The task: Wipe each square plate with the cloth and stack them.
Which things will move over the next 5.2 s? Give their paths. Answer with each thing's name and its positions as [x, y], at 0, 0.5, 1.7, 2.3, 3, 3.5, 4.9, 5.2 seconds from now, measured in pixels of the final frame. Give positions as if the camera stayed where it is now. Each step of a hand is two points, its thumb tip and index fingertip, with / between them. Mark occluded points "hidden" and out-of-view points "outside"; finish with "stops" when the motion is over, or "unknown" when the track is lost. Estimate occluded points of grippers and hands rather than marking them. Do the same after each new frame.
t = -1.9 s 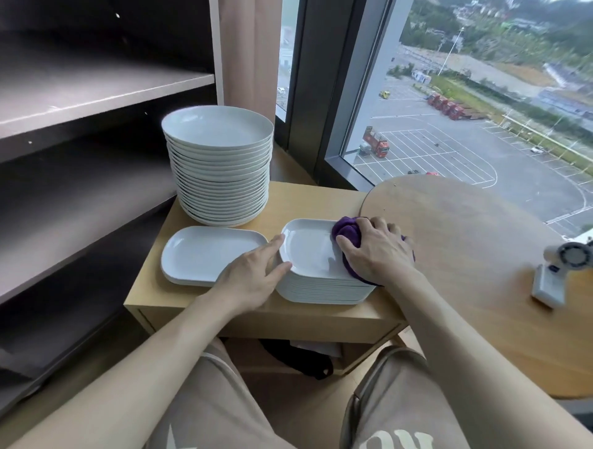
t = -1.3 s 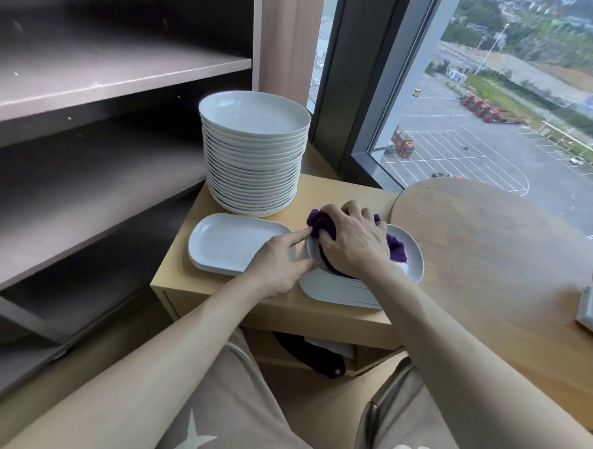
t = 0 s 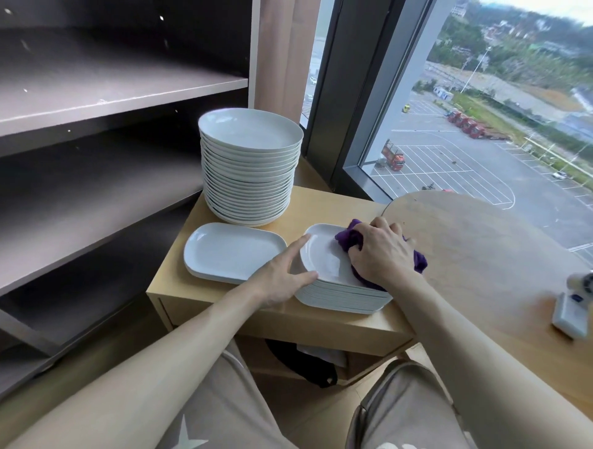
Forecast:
purple cloth: [363, 248] [380, 281] [369, 247] [363, 281] [346, 258] [369, 275] [367, 257] [363, 273]
right hand: [356, 244]/[352, 235] [373, 274]/[360, 264] [357, 241]/[352, 227] [349, 272]/[346, 260] [320, 245]/[327, 236] [355, 263]/[361, 256] [353, 240]/[365, 241] [352, 263]/[364, 263]

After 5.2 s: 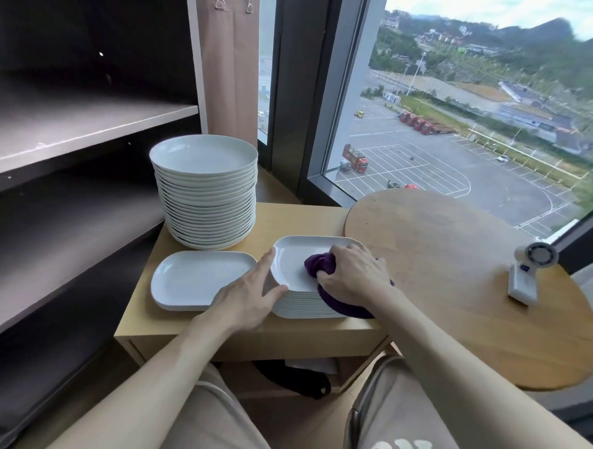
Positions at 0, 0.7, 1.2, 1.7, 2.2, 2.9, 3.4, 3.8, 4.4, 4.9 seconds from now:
purple cloth: [334, 278] [316, 292] [307, 285] [309, 281] [308, 284] [307, 285] [308, 288] [299, 268] [344, 256] [332, 284]
white rounded rectangular plate: [323, 264] [323, 264] [321, 255] [259, 246] [209, 254] [212, 277] [207, 275] stops
left hand: [286, 283]/[273, 243] [289, 281]/[287, 266] [273, 265]/[274, 251] [207, 246]/[213, 235] [156, 266]/[156, 247] [174, 289]/[161, 276] [281, 269]/[273, 245] [287, 271]/[280, 246] [279, 277]/[275, 245] [278, 278]/[274, 246]
right hand: [322, 269]/[333, 268] [306, 286]/[309, 273] [296, 285]/[302, 270] [296, 276]/[302, 263] [297, 275]/[306, 269] [296, 278]/[305, 272] [295, 273]/[296, 269] [283, 257]/[286, 246] [333, 247]/[339, 241] [320, 266]/[333, 274]

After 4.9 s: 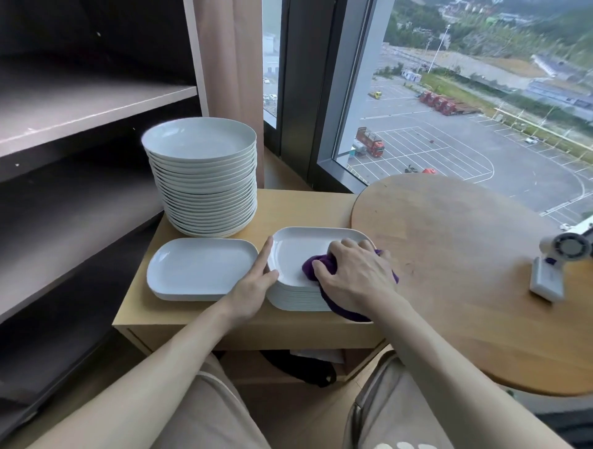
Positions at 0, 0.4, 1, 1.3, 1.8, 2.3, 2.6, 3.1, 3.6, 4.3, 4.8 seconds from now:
purple cloth: [332, 277] [295, 264] [320, 248] [343, 261] [309, 276] [305, 253] [320, 248] [346, 272] [316, 277] [302, 258] [355, 271]
left hand: [276, 269]/[273, 235] [274, 293]/[274, 236] [286, 273]/[274, 234] [286, 272]/[272, 235] [285, 286]/[273, 238] [285, 260]/[275, 228] [279, 267]/[273, 235] [277, 267]/[272, 235] [284, 286]/[270, 238] [304, 283]/[270, 231] [302, 284]/[269, 234]
right hand: [320, 257]/[334, 266] [278, 249]/[282, 248] [306, 228]/[309, 225] [327, 242]/[333, 239] [291, 263]/[285, 258] [282, 240]/[286, 227] [295, 232]/[297, 222] [337, 263]/[328, 255] [290, 270]/[293, 259] [278, 253]/[273, 244] [342, 261]/[345, 258]

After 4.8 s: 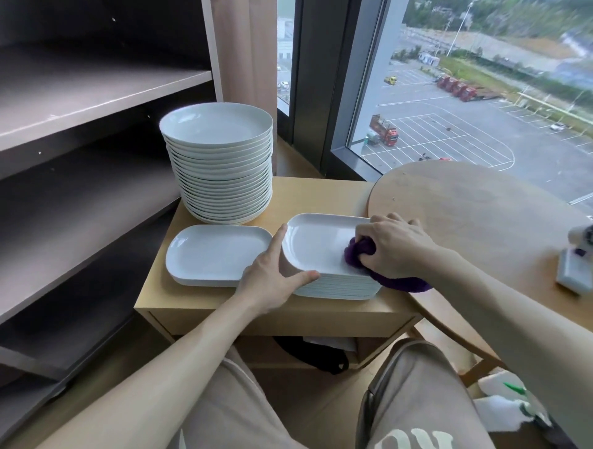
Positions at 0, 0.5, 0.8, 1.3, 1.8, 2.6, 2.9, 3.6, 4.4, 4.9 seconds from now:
purple cloth: [372, 259] [366, 227] [349, 232] [342, 244] [319, 241] [330, 255] [343, 263] [362, 272] [352, 274] [351, 275]
white rounded rectangular plate: [336, 243] [336, 243] [336, 243] [336, 243] [336, 243] [336, 243] [336, 243] [341, 242] [295, 232] [231, 229]
left hand: [319, 272]/[285, 221] [323, 270]/[282, 223] [323, 271]/[282, 223] [321, 270]/[284, 221] [322, 271]/[285, 218] [321, 270]/[283, 221] [321, 270]/[283, 221] [304, 258]/[289, 235] [242, 234]/[240, 223] [181, 245]/[176, 223]
right hand: [360, 250]/[363, 246] [342, 216]/[349, 212] [312, 225]/[322, 222] [336, 261]/[348, 215] [309, 256]/[321, 227] [316, 266]/[312, 247] [328, 299]/[330, 251] [359, 293]/[356, 258] [350, 299]/[345, 265] [349, 304]/[343, 267]

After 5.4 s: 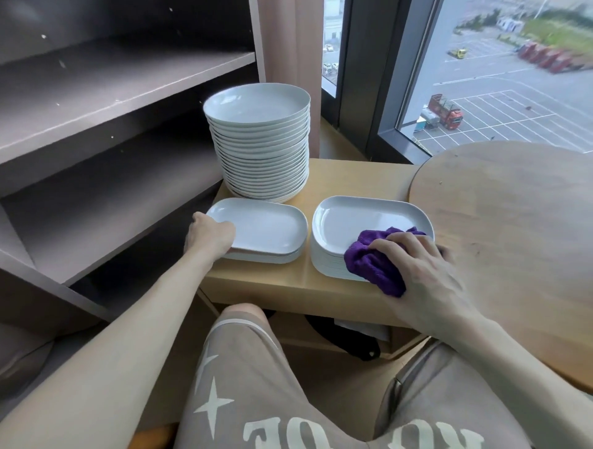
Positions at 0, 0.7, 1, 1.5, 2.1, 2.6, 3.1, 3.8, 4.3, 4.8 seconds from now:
purple cloth: [381, 259] [384, 255] [423, 245] [374, 242] [348, 215] [349, 214] [414, 217] [362, 241] [355, 212] [396, 219]
left hand: [222, 230]/[201, 217] [322, 255]/[320, 216] [331, 252]/[320, 214] [338, 253]/[316, 216] [340, 250]/[314, 219] [337, 250]/[318, 241] [337, 251]/[316, 242] [339, 251]/[317, 209] [339, 251]/[329, 232] [336, 254]/[317, 239]
right hand: [377, 285]/[374, 249] [384, 280]/[377, 244] [418, 270]/[406, 236] [374, 260]/[356, 241] [318, 214]/[335, 198] [319, 225]/[327, 206] [410, 227]/[400, 215] [340, 242]/[344, 239] [327, 210]/[336, 204] [369, 224]/[383, 215]

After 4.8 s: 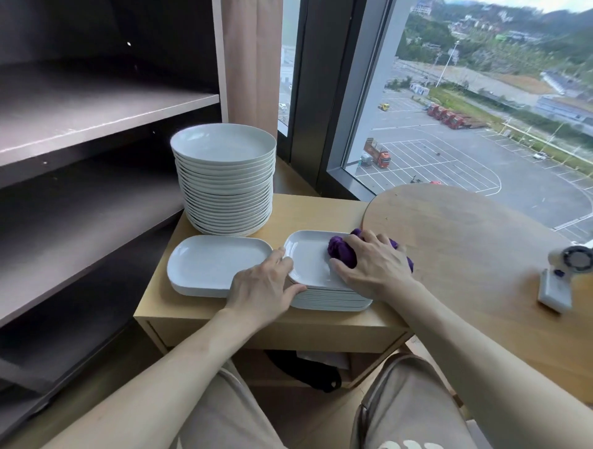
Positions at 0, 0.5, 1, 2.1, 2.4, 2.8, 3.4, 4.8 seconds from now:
purple cloth: [356, 251] [334, 275] [317, 258] [324, 272] [310, 260] [312, 249] [350, 252] [353, 287]
left hand: [305, 285]/[285, 271] [307, 283]/[287, 244] [308, 281]/[282, 253] [305, 279]/[288, 245] [309, 280]/[283, 253] [303, 274]/[287, 253] [304, 277]/[288, 272] [299, 277]/[290, 264]
right hand: [334, 257]/[344, 247] [316, 276]/[321, 271] [295, 256]/[291, 243] [301, 273]/[307, 266] [290, 259]/[294, 254] [294, 243]/[292, 234] [336, 246]/[339, 236] [353, 304]/[347, 278]

